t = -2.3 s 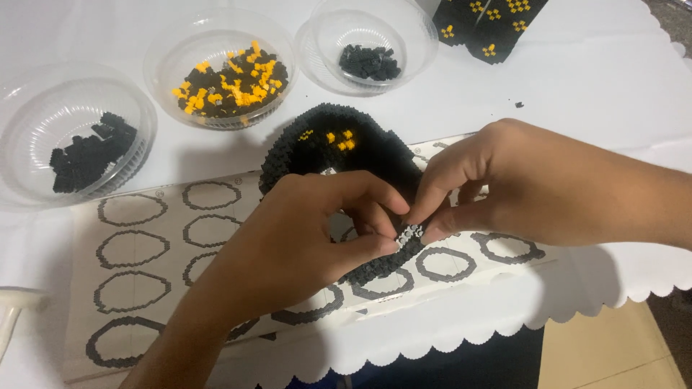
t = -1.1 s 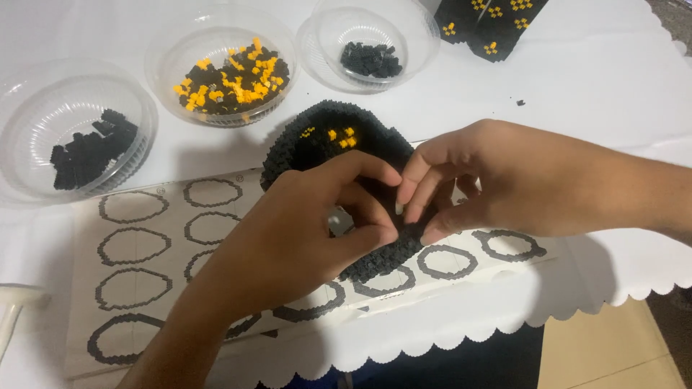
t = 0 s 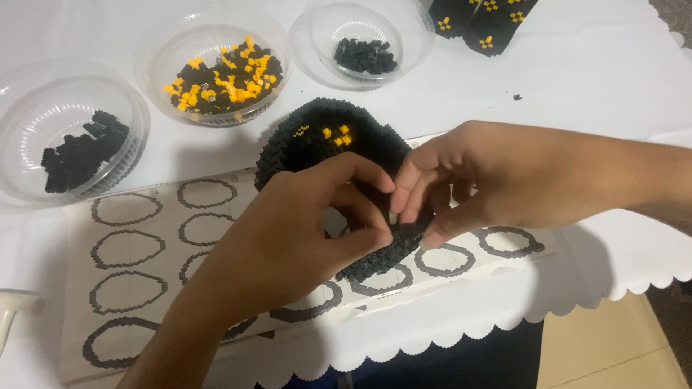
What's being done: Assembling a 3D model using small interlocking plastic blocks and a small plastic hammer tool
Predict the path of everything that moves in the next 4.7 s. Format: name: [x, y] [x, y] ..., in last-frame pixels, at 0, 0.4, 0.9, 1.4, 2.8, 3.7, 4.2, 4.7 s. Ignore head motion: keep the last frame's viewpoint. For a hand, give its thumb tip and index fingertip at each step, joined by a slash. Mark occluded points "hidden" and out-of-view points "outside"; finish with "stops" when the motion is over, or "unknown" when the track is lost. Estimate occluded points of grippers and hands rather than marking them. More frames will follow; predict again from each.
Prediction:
black and yellow ring-shaped block model: [341, 182] [339, 182] [341, 182] [345, 184] [353, 189] [331, 211] [316, 222] [314, 223]
small white plastic hammer: [8, 316] [8, 316] [8, 316] [8, 316] [8, 316] outside [72, 373] [327, 319]
left hand: [387, 236]/[388, 205] [381, 230]/[389, 205] [385, 231]/[392, 207] [381, 212]/[394, 191] [399, 243]/[406, 216] [35, 333]/outside [92, 384]/[101, 339] [302, 352]/[325, 298]
right hand: [426, 242]/[398, 224] [420, 232]/[393, 227] [422, 234]/[398, 230] [440, 214]/[416, 211] [434, 255]/[433, 194] [396, 275]/[388, 216] [363, 305]/[345, 227] [357, 310]/[312, 242]

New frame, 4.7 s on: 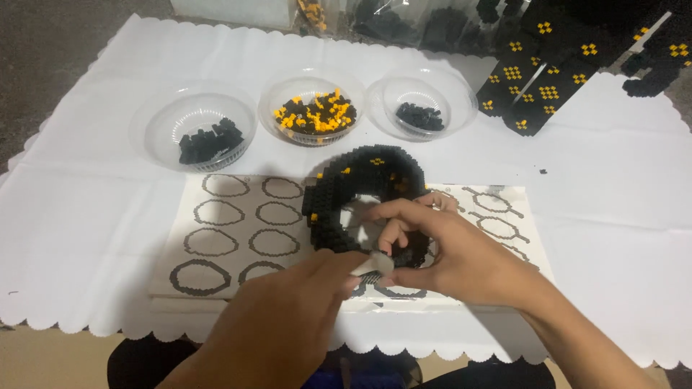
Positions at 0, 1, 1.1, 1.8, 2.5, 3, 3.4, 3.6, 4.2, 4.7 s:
small white plastic hammer: [368, 267] [378, 255] [393, 257] [379, 251] [376, 242] [380, 258] [371, 230] [357, 227] stops
left hand: [343, 290]/[366, 260] [323, 293]/[383, 241] [354, 278]/[395, 246] [348, 281]/[375, 243] [348, 271]/[370, 235] [336, 290]/[374, 251] [352, 257]/[364, 239] [352, 251]/[356, 225] [367, 256]/[380, 239] [370, 251]/[371, 249]
right hand: [384, 282]/[363, 224] [379, 286]/[367, 233] [380, 283]/[365, 232] [377, 287]/[369, 267] [381, 286]/[375, 246] [381, 284]/[368, 235] [382, 287]/[369, 229] [391, 295]/[364, 222] [379, 283]/[365, 225] [385, 249]/[366, 229]

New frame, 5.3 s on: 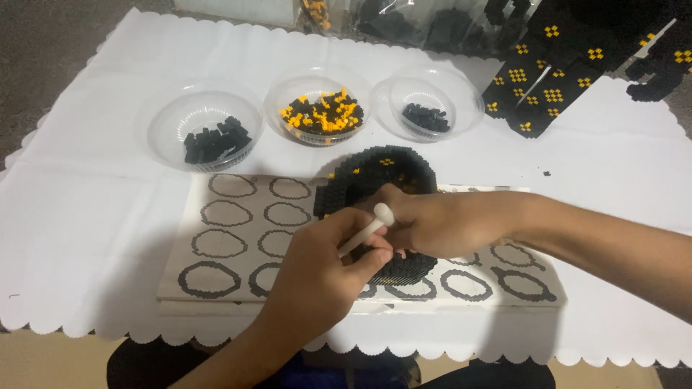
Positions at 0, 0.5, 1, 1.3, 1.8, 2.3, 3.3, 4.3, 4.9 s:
black and yellow ring-shaped block model: [378, 214] [380, 214] [384, 212] [384, 211] [382, 247] [396, 254] [434, 243] [409, 249] [411, 249]
small white plastic hammer: [367, 230] [366, 232] [380, 247] [394, 243] [298, 207] [316, 213] [490, 214] [414, 184] [405, 189]
left hand: [387, 250]/[377, 256] [385, 252]/[379, 253] [397, 287]/[396, 251] [405, 273]/[405, 227] [344, 255]/[348, 205] [328, 207]/[349, 230] [472, 237]/[490, 207] [383, 182]/[398, 175] [385, 183]/[402, 176]
right hand: [385, 240]/[384, 258] [382, 245]/[368, 264] [447, 181]/[425, 146] [484, 212]/[424, 214] [473, 211]/[390, 205] [495, 223]/[451, 205] [483, 258]/[496, 195] [428, 185]/[417, 169] [419, 192]/[409, 184]

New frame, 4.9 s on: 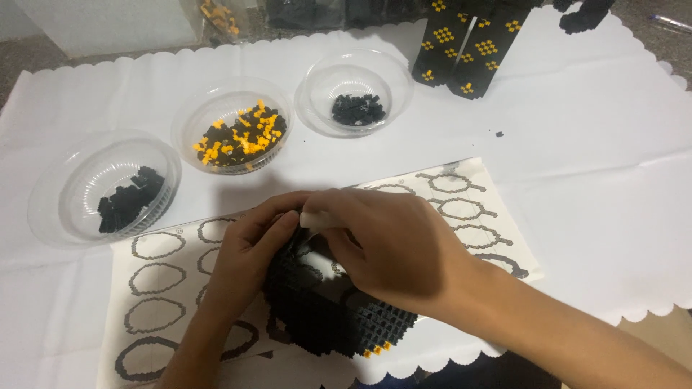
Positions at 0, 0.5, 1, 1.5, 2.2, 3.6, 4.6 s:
black and yellow ring-shaped block model: [342, 281] [340, 281] [339, 282] [339, 281] [340, 277] [350, 227] [355, 218]
small white plastic hammer: [309, 225] [302, 227] [302, 229] [297, 228] [439, 192] hidden [437, 235]
left hand: [295, 217]/[317, 200] [297, 214]/[316, 200] [299, 213]/[317, 198] [296, 215]/[316, 199] [287, 348]/[295, 190] [264, 192]/[278, 222] [286, 184]/[315, 181]
right hand: [326, 224]/[314, 217] [323, 228]/[308, 218] [317, 228]/[308, 230] [318, 230]/[304, 222] [482, 169]/[466, 150] [388, 190]/[389, 185] [310, 288]/[314, 229]

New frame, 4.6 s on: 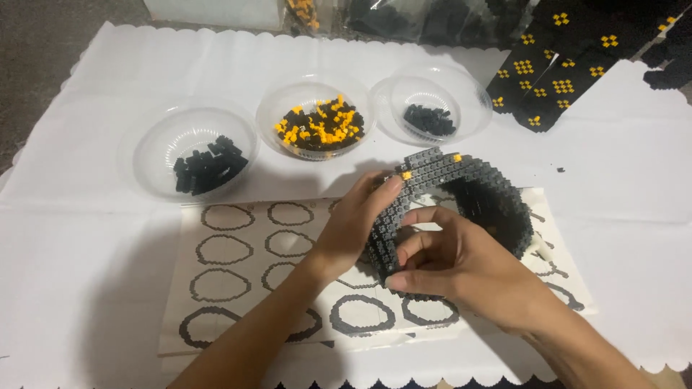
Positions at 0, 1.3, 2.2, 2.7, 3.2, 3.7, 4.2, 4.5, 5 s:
left hand: [396, 177]/[406, 180] [385, 259]/[398, 165] [392, 253]/[400, 165] [396, 251]/[403, 166] [392, 240]/[407, 167] [392, 230]/[403, 166] [386, 231]/[404, 167] [386, 231]/[404, 167] [392, 238]/[405, 166]
right hand: [398, 282]/[401, 225] [409, 266]/[398, 225] [401, 249]/[396, 235] [401, 250]/[405, 238] [409, 263]/[398, 233] [393, 245]/[401, 218] [389, 249]/[397, 232] [390, 252]/[408, 234] [399, 254]/[400, 213]

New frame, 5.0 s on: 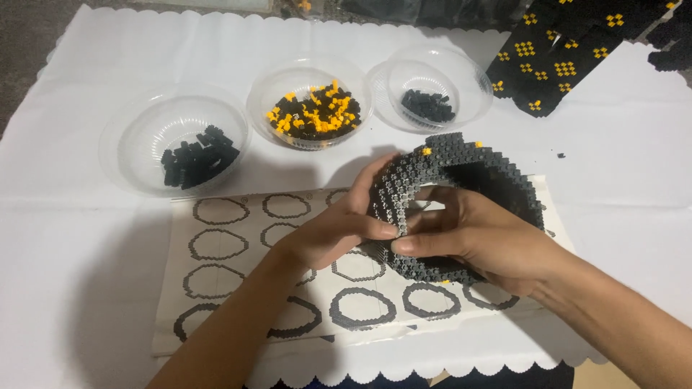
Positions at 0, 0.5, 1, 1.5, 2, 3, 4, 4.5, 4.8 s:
black and yellow ring-shaped block model: [456, 210] [455, 206] [454, 204] [452, 203] [445, 204] [457, 205] [448, 203] [447, 275] [438, 252]
left hand: [392, 232]/[403, 156] [410, 212]/[404, 156] [405, 208]/[401, 155] [405, 193]/[402, 155] [397, 183]/[398, 155] [407, 241]/[402, 156] [410, 323]/[337, 186] outside/[319, 282] [326, 261]/[363, 242]
right hand: [399, 248]/[399, 204] [408, 238]/[408, 198] [404, 238]/[400, 199] [401, 235]/[389, 204] [416, 235]/[408, 203] [413, 263]/[412, 214] [624, 300]/[567, 209] [564, 252]/[469, 210] [553, 223]/[524, 187]

